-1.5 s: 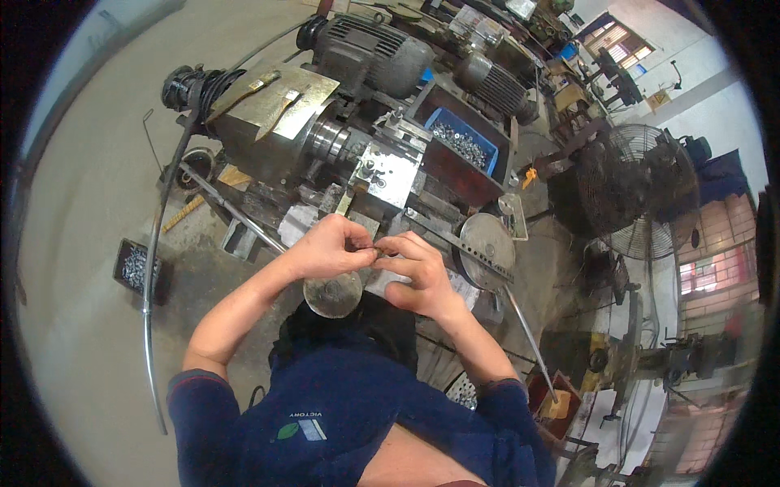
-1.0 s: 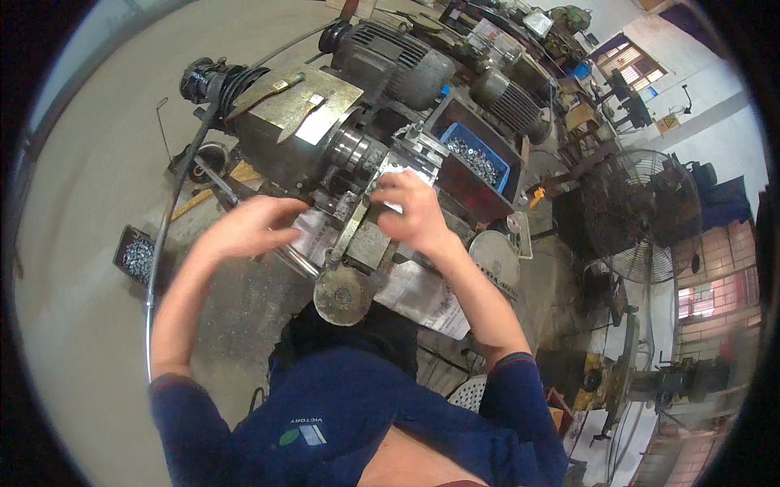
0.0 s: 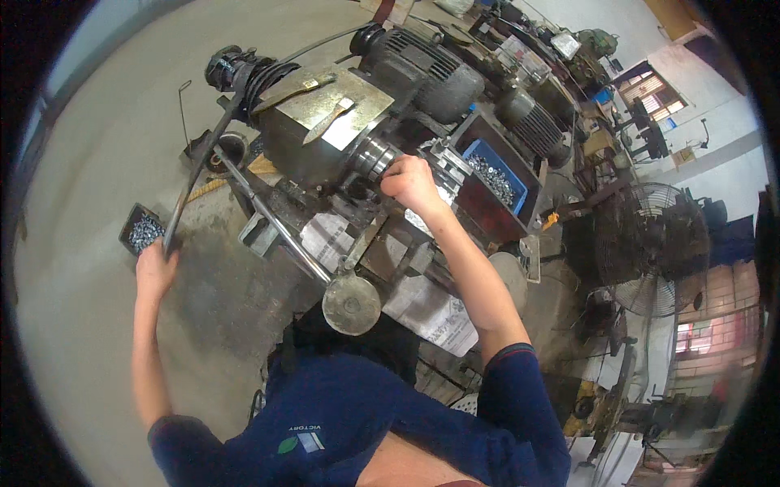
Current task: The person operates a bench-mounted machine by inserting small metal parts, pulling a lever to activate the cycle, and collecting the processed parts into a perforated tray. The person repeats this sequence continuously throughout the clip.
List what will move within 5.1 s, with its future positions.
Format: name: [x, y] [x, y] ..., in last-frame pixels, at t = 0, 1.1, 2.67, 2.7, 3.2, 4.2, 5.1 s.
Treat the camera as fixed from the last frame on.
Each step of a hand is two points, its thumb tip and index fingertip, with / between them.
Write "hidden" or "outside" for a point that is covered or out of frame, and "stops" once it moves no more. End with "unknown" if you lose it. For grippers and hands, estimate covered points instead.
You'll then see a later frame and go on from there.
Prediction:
long curved metal lever: [186, 191] [209, 175] [209, 175] [209, 175] [209, 175] [209, 175] [180, 153]
steel lever with large round disc: [540, 378] [540, 378] [481, 359] [481, 359] [528, 362] [535, 370] [535, 370]
left hand: [173, 253]/[163, 249] [251, 243]/[244, 227] [246, 176]/[243, 176] [245, 177]/[241, 176] [250, 178]/[249, 180] [253, 240]/[244, 231] [141, 203]/[130, 207]
right hand: [390, 186]/[387, 180] [508, 303]/[511, 290] [458, 397]/[454, 394] [457, 396]/[455, 394] [517, 369]/[535, 361] [469, 347]/[475, 333] [384, 189]/[383, 182]

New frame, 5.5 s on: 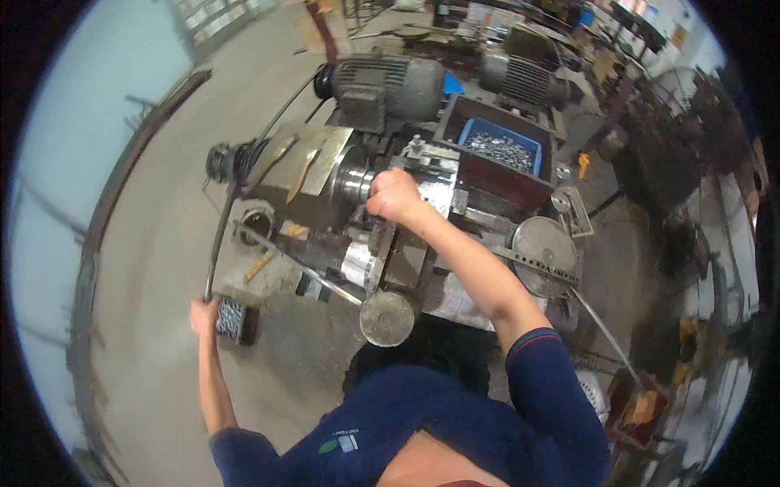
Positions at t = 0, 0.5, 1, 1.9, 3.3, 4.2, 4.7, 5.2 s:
long curved metal lever: [218, 243] [229, 240] [232, 228] hidden [232, 230] [231, 242] [227, 257] [227, 258]
small metal part: hidden hidden hidden hidden hidden [438, 224] [385, 193] hidden
left hand: [217, 297]/[208, 302] [232, 300]/[229, 300] [235, 293]/[237, 289] [218, 264]/[223, 257] [232, 275]/[234, 269] [235, 275]/[237, 270] stops
right hand: [378, 205]/[381, 198] [406, 197]/[408, 192] [521, 176]/[522, 162] [551, 416]/[553, 411] [553, 404]/[560, 406] [451, 265]/[436, 232] [391, 208]/[393, 199] [388, 185]/[393, 186]

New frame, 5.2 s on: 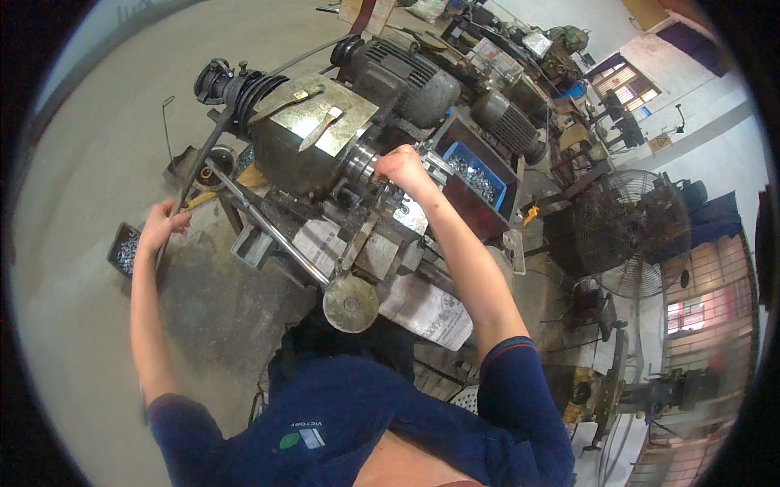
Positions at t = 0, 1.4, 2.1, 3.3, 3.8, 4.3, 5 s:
long curved metal lever: [186, 189] [147, 188] [174, 171] stops
steel lever with large round disc: [521, 356] [521, 356] [521, 356] [480, 359] [476, 358] [512, 355] [530, 357]
left hand: [187, 215]/[185, 213] [114, 265]/[110, 258] [237, 253]/[229, 244] [234, 188]/[233, 189] [234, 189]/[235, 192] [233, 190]/[233, 192] [253, 243]/[241, 247]
right hand: [380, 172]/[383, 175] [375, 172]/[379, 174] [460, 261]/[463, 249] [462, 398]/[462, 398] [449, 397]/[451, 393] [506, 375]/[516, 368] [451, 371]/[457, 362]

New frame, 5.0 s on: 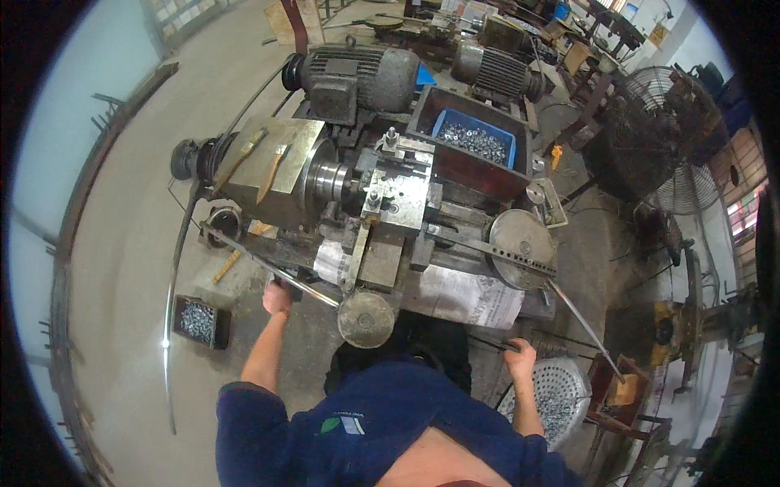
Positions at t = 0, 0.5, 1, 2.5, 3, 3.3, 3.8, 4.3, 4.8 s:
long curved metal lever: [178, 250] [178, 250] [178, 250] [197, 241] stops
left hand: [286, 279]/[278, 286] [283, 292]/[272, 284] [174, 287]/[165, 276] [210, 309]/[197, 309] [342, 217]/[343, 193] [338, 211]/[341, 190] [263, 275]/[266, 263] [269, 274]/[279, 265] [279, 278]/[284, 267]
right hand: [510, 351]/[515, 339] [528, 298]/[531, 282] [363, 199]/[361, 189] [461, 149]/[460, 131] [495, 250]/[494, 228] [520, 289]/[521, 268] [574, 363]/[580, 350] [522, 407]/[525, 400] [512, 406]/[519, 399]

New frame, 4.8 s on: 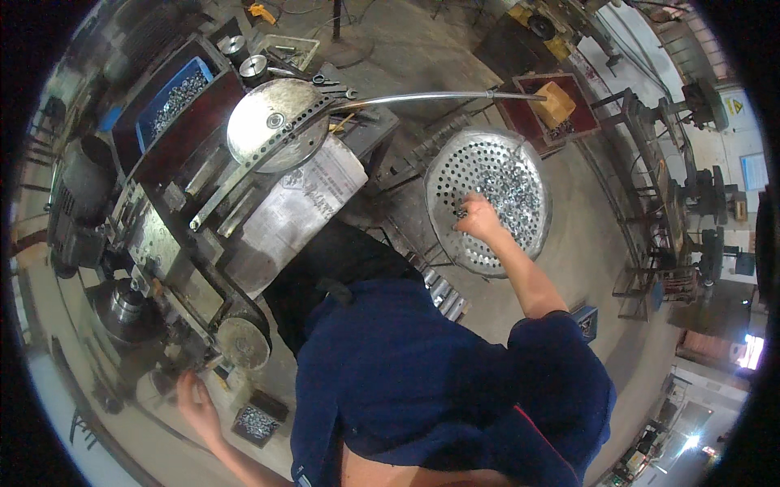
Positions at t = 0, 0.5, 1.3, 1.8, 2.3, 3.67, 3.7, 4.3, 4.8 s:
long curved metal lever: [146, 444] [146, 444] [146, 444] [146, 444] [146, 444] [186, 441] [189, 442] [188, 451] [178, 443]
small metal part: hidden hidden [310, 215] [236, 280] [225, 295] hidden hidden hidden [146, 267]
left hand: [197, 382]/[189, 373] [202, 383]/[193, 372] [236, 306]/[234, 294] [236, 286]/[250, 283] [220, 305]/[231, 303] [245, 448]/[242, 453] [245, 448]/[241, 453] [226, 477]/[222, 477] [235, 367]/[226, 369]
right hand: [463, 223]/[463, 209] [471, 222]/[467, 207] [355, 250]/[321, 222] [282, 309]/[244, 297] [260, 304]/[229, 308] [148, 284]/[145, 277] [148, 283]/[146, 277] [152, 271]/[151, 268] [195, 207]/[177, 200]

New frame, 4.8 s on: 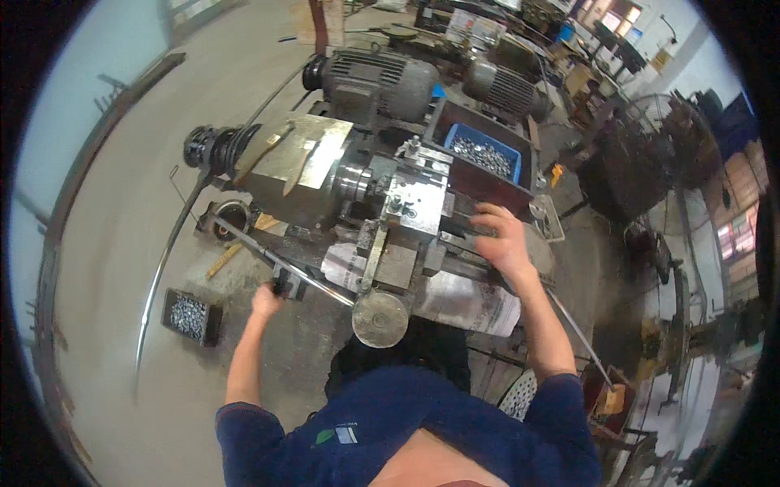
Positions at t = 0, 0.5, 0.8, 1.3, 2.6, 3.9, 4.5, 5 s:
long curved metal lever: [167, 250] [167, 250] [167, 250] [167, 250] [167, 250] [167, 250] [175, 250] [187, 252]
steel lever with large round disc: [574, 329] [574, 328] [568, 329] [527, 349] [574, 328] stops
small metal part: [373, 187] [373, 187] [373, 187] [373, 187] [373, 187] hidden [389, 185] hidden
left hand: [276, 294]/[267, 283] [259, 274]/[254, 265] [253, 235]/[257, 241] [255, 238]/[258, 239] [249, 251]/[251, 255] [178, 277]/[172, 265] [163, 296]/[156, 295] [183, 308]/[176, 309]
right hand: [482, 241]/[478, 221] [568, 333]/[575, 320] [571, 348]/[577, 347] [515, 386]/[511, 385] [546, 340]/[570, 324] [400, 184]/[395, 168] [395, 187]/[388, 179] [372, 196]/[372, 189]

